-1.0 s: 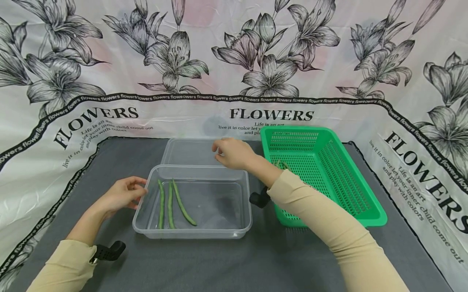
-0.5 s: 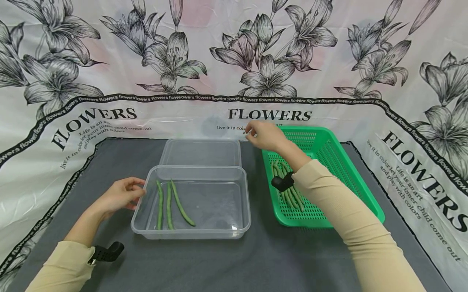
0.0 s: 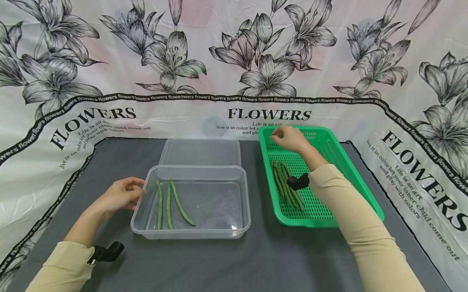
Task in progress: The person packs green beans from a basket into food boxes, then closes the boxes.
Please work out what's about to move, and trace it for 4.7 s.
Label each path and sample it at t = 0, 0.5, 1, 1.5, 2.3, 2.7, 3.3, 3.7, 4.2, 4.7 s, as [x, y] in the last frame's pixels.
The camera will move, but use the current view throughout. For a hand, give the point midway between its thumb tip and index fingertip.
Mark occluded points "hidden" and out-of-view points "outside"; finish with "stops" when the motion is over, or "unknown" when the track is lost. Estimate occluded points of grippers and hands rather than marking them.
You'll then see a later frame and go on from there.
green bean: hidden [291, 179] [291, 179] [291, 179] [292, 180] [294, 180] [294, 163] [292, 155] [284, 149] [266, 152]
right hand: [276, 137] [291, 148] [293, 158] [292, 167] [293, 170] [290, 165] [292, 153] [290, 145] [281, 136] [263, 137]

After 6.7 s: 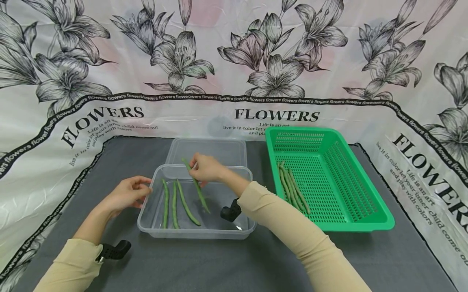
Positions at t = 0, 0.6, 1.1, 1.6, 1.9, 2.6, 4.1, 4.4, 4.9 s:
green bean: [197, 186] [195, 197] [195, 201] [202, 204] stops
right hand: [194, 170] [192, 182] [193, 185] [194, 184] [194, 180] [210, 163] [293, 151] [296, 157] [297, 168]

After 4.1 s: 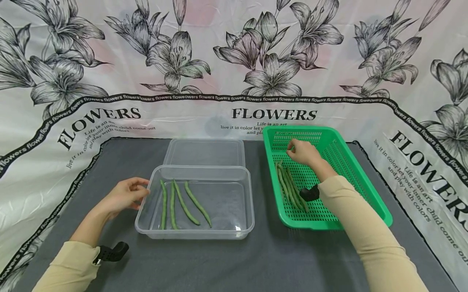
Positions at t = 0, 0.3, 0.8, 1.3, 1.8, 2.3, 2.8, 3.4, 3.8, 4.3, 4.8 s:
green bean: [296, 191] [296, 191] [296, 191] [296, 191] [297, 190] [297, 189] [300, 174] [297, 156] [289, 144] [268, 149] [245, 157]
right hand: [291, 150] [294, 156] [294, 167] [294, 172] [292, 178] [292, 173] [295, 158] [291, 141] [282, 129] [263, 132] [241, 142]

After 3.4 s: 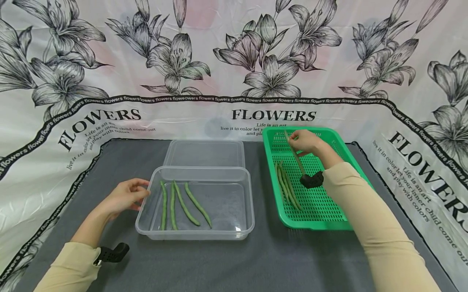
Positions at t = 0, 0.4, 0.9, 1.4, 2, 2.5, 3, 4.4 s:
green bean: [296, 157] [288, 145] [268, 150] [245, 158] [222, 175] [207, 188] [198, 199] [199, 204]
right hand: [291, 142] [281, 130] [262, 133] [240, 143] [216, 159] [201, 172] [193, 182] [201, 166]

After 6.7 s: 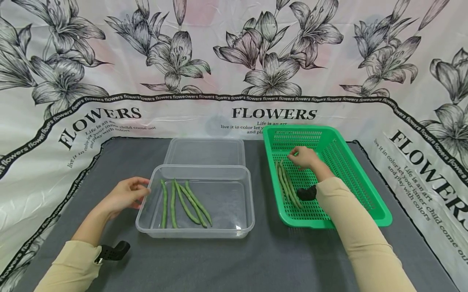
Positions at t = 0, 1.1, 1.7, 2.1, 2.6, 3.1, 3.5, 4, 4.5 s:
green bean: [290, 186] [290, 186] [291, 186] [297, 182] [298, 174] [296, 163] [288, 151] [265, 154] [239, 167]
right hand: [292, 156] [291, 178] [293, 174] [294, 171] [296, 162] [291, 150] [282, 140] [260, 142] [234, 152]

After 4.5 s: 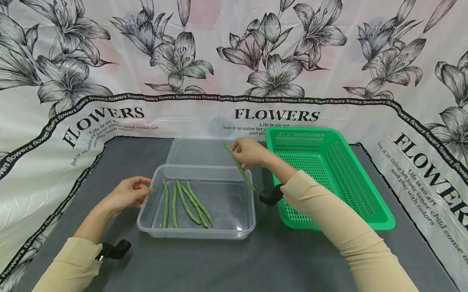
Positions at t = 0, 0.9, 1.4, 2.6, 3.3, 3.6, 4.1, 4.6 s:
green bean: [241, 168] [212, 190] [209, 205] stops
right hand: [236, 153] [208, 176] [209, 178] [262, 136] [287, 147] [291, 158] [291, 169] [288, 175]

